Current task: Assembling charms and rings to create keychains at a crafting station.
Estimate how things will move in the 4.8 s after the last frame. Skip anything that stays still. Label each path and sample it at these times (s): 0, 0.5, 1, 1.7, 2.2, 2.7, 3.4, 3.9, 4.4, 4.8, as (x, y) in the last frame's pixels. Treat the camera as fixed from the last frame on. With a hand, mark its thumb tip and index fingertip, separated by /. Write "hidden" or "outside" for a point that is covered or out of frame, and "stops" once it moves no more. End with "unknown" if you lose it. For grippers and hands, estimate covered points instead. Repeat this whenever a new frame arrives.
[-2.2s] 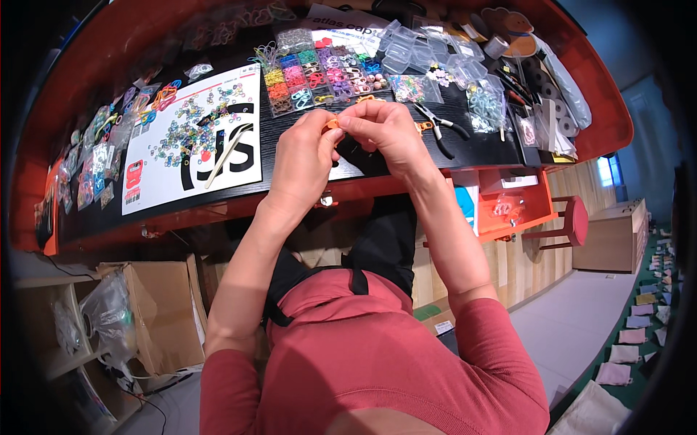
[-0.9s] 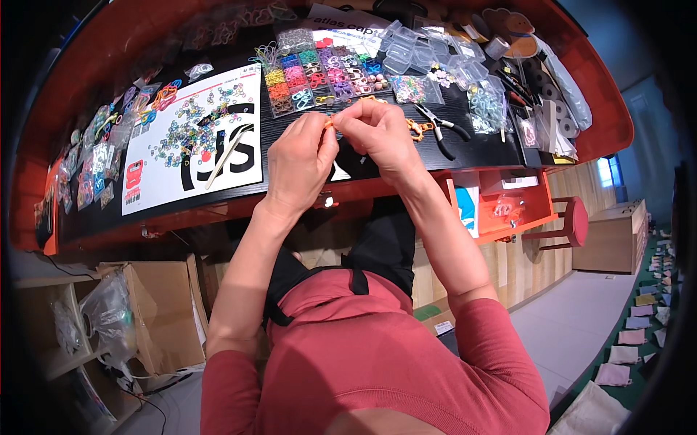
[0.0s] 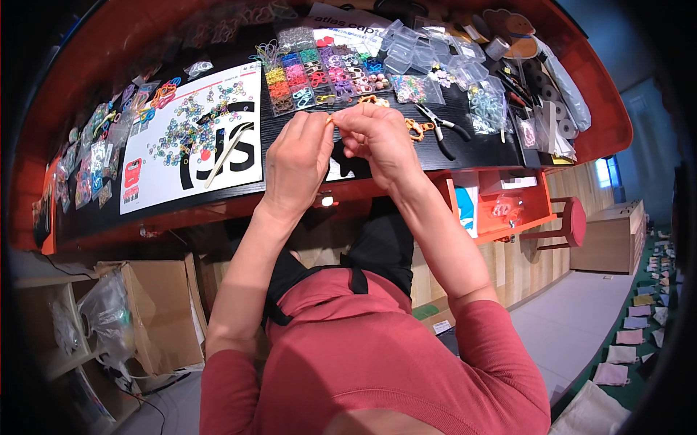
orange open-frame charm: (329, 119) (330, 121) (328, 124) (293, 136) (307, 138) (313, 150) (314, 155) (312, 161) (320, 164) (319, 165)
needle-nose pliers: (439, 124) (439, 124) (439, 124) (437, 122) (425, 117) (369, 148) (374, 155) (371, 160) (371, 164) (376, 164)
left hand: (328, 128)/(327, 119) (332, 133)/(329, 128) (331, 132)/(328, 131) (303, 137)/(301, 137) (319, 136)/(321, 142) (328, 159)/(329, 164) (328, 165)/(328, 171) (324, 171)/(320, 177) (325, 174)/(321, 176) (326, 170)/(322, 170)
right hand: (337, 116)/(334, 121) (339, 121)/(337, 126) (340, 126)/(340, 127) (441, 144)/(455, 117) (428, 132)/(422, 118) (374, 164)/(374, 125) (379, 168)/(380, 133) (377, 170)/(376, 139) (376, 169)/(381, 148) (378, 169)/(382, 149)

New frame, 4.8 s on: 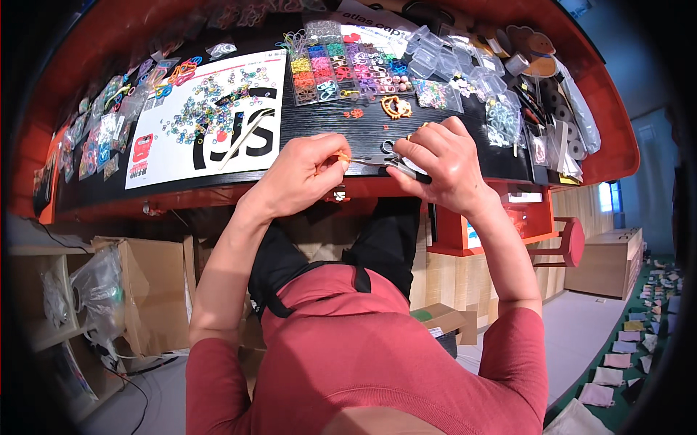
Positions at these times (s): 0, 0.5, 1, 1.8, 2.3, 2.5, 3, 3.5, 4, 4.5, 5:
orange open-frame charm: (339, 159) (336, 151) (335, 147) (329, 150) (324, 154) (321, 154) (325, 152) (331, 153) (333, 154) (303, 153) (299, 152)
needle-nose pliers: (396, 163) (396, 157) (398, 153) (393, 157) (387, 160) (384, 158) (382, 156) (381, 150) (380, 156) (459, 122) (459, 119)
left hand: (345, 164)/(340, 163) (347, 157)/(346, 156) (349, 158)/(348, 147) (342, 159)/(342, 146) (336, 163)/(333, 148) (334, 162)/(330, 148) (335, 160)/(330, 147) (343, 154)/(334, 134) (323, 141)/(330, 140) (300, 143)/(306, 142) (295, 142)/(300, 139)
right hand: (396, 169)/(402, 149) (396, 160)/(402, 141) (397, 158)/(404, 139) (391, 161)/(399, 140) (383, 164)/(396, 149) (380, 164)/(393, 149) (382, 161)/(390, 149) (374, 158)/(385, 147) (370, 163)/(380, 151) (452, 133)/(463, 118) (456, 124)/(466, 109)

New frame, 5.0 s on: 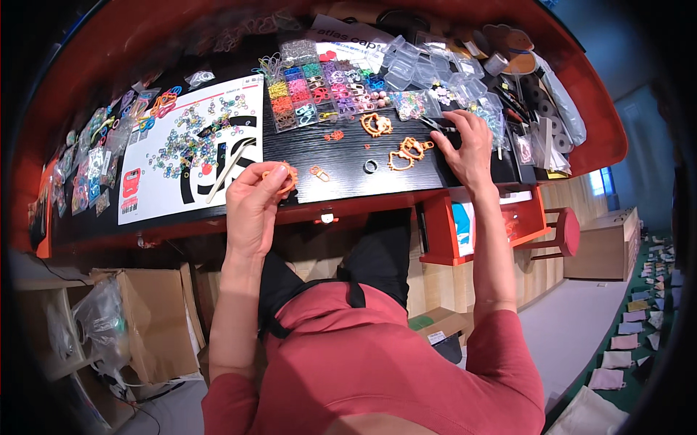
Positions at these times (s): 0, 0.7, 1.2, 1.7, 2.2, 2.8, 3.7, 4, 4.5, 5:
orange open-frame charm: (283, 179) (284, 183) (288, 185) (290, 177) (305, 166) (310, 174) (310, 184) (310, 183) (305, 177) (312, 194)
tiny orange jump ring: hidden hidden hidden (325, 139) (327, 142) (318, 159) (317, 165) (317, 166) (318, 164) hidden
left hand: (278, 171)/(283, 166) (280, 173)/(284, 170) (285, 174)/(288, 171) (285, 170)/(290, 166) (308, 155)/(311, 153) (309, 161)/(316, 161) (304, 166)/(317, 168) (304, 165)/(318, 168) (308, 170)/(312, 165) (322, 188)/(323, 183)
right hand: (438, 133)/(447, 117) (325, 180)/(337, 173) (327, 151)/(328, 145) (334, 141)/(333, 135) (335, 143)/(332, 138) (339, 161)/(328, 154) (339, 166)/(326, 159) (339, 167)/(328, 162) (336, 169)/(334, 161) (342, 184)/(337, 179)

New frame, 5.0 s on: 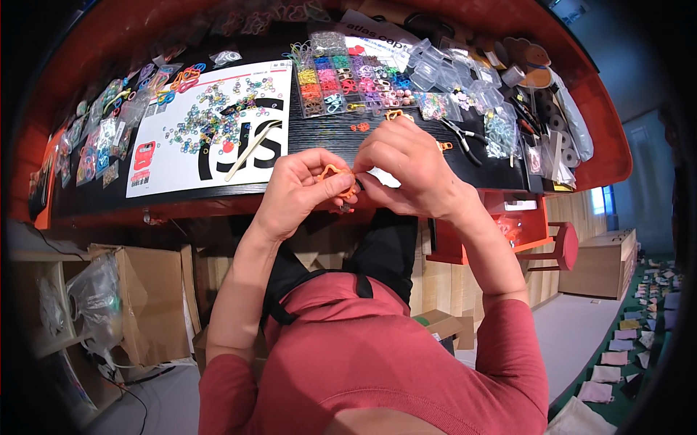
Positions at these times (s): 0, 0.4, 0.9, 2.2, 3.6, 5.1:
orange open-frame charm: (338, 181) (361, 164) (356, 165) (354, 174) (372, 176) (346, 192)
needle-nose pliers: (463, 136) (463, 136) (463, 136) (463, 136) (476, 147) (399, 186)
left hand: (347, 176)/(348, 171) (367, 186)/(358, 138) (363, 169)/(361, 154) (351, 159)/(362, 157) (370, 161)/(372, 171) (337, 180)/(353, 181)
right hand: (368, 174)/(366, 167) (377, 164)/(382, 155) (373, 162)/(379, 162) (372, 162)/(378, 159) (476, 156)/(466, 150) (396, 204)/(400, 165)

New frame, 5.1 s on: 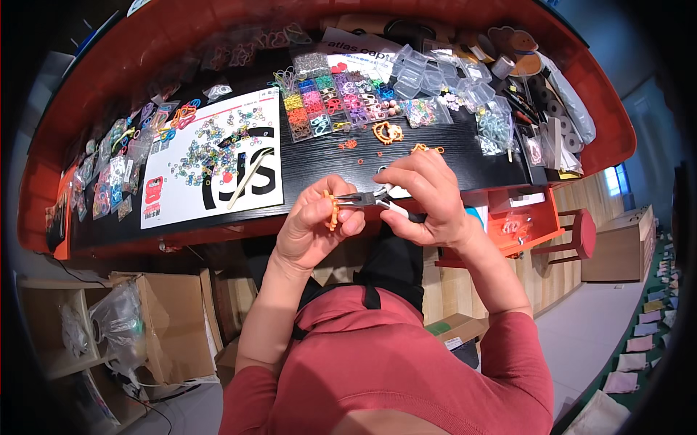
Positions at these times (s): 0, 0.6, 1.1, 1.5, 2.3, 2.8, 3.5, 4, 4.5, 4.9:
orange open-frame charm: (331, 211) (333, 214) (339, 202) (338, 199) (322, 201) (315, 204) (305, 206) (301, 206) (305, 199) (303, 199)
needle-nose pliers: (381, 199) (383, 200) (391, 194) (389, 193) (377, 194) (371, 198) (360, 200) (359, 200) (365, 196) (363, 196)
left hand: (320, 201)/(338, 199) (321, 202)/(331, 208) (327, 195)/(340, 187) (356, 207)/(342, 179) (334, 193)/(331, 179) (326, 193)/(319, 183) (309, 196)/(304, 188) (310, 195)/(299, 189) (313, 193)/(305, 182) (313, 191)/(303, 181)
right hand: (383, 217)/(383, 178) (380, 213)/(385, 177) (387, 204)/(396, 175) (389, 202)/(399, 171) (382, 204)/(386, 171) (371, 208)/(380, 176) (359, 215)/(366, 180) (361, 214)/(367, 180) (367, 208)/(372, 173) (362, 210)/(370, 175)

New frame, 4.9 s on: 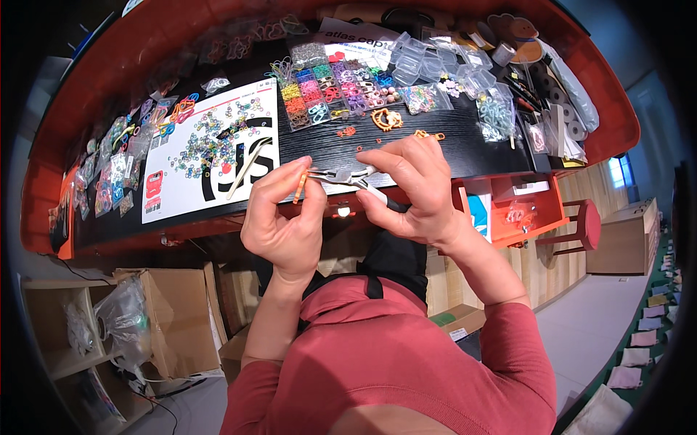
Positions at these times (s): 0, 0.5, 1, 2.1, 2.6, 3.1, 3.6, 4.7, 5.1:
orange open-frame charm: (301, 186) (300, 186) (300, 186) (303, 169) (308, 168) (314, 164) (345, 171) (338, 196) (352, 193)
needle-nose pliers: (359, 179) (356, 179) (356, 175) (366, 165) (449, 125) (460, 122) (475, 119) stops
left hand: (311, 178)/(300, 168) (308, 176)/(296, 168) (303, 179)/(298, 168) (314, 168)/(310, 157) (300, 159)/(309, 147) (294, 153)/(316, 139) (338, 169)/(350, 151) (324, 176)/(331, 179) (346, 173)/(353, 170)
right hand: (361, 196)/(367, 160) (357, 196)/(366, 164) (365, 191)/(365, 159) (369, 180)/(375, 148) (444, 138)/(460, 121) (455, 129)/(475, 115) (355, 180)/(366, 175) (440, 135)/(444, 133) (413, 133)/(413, 125)

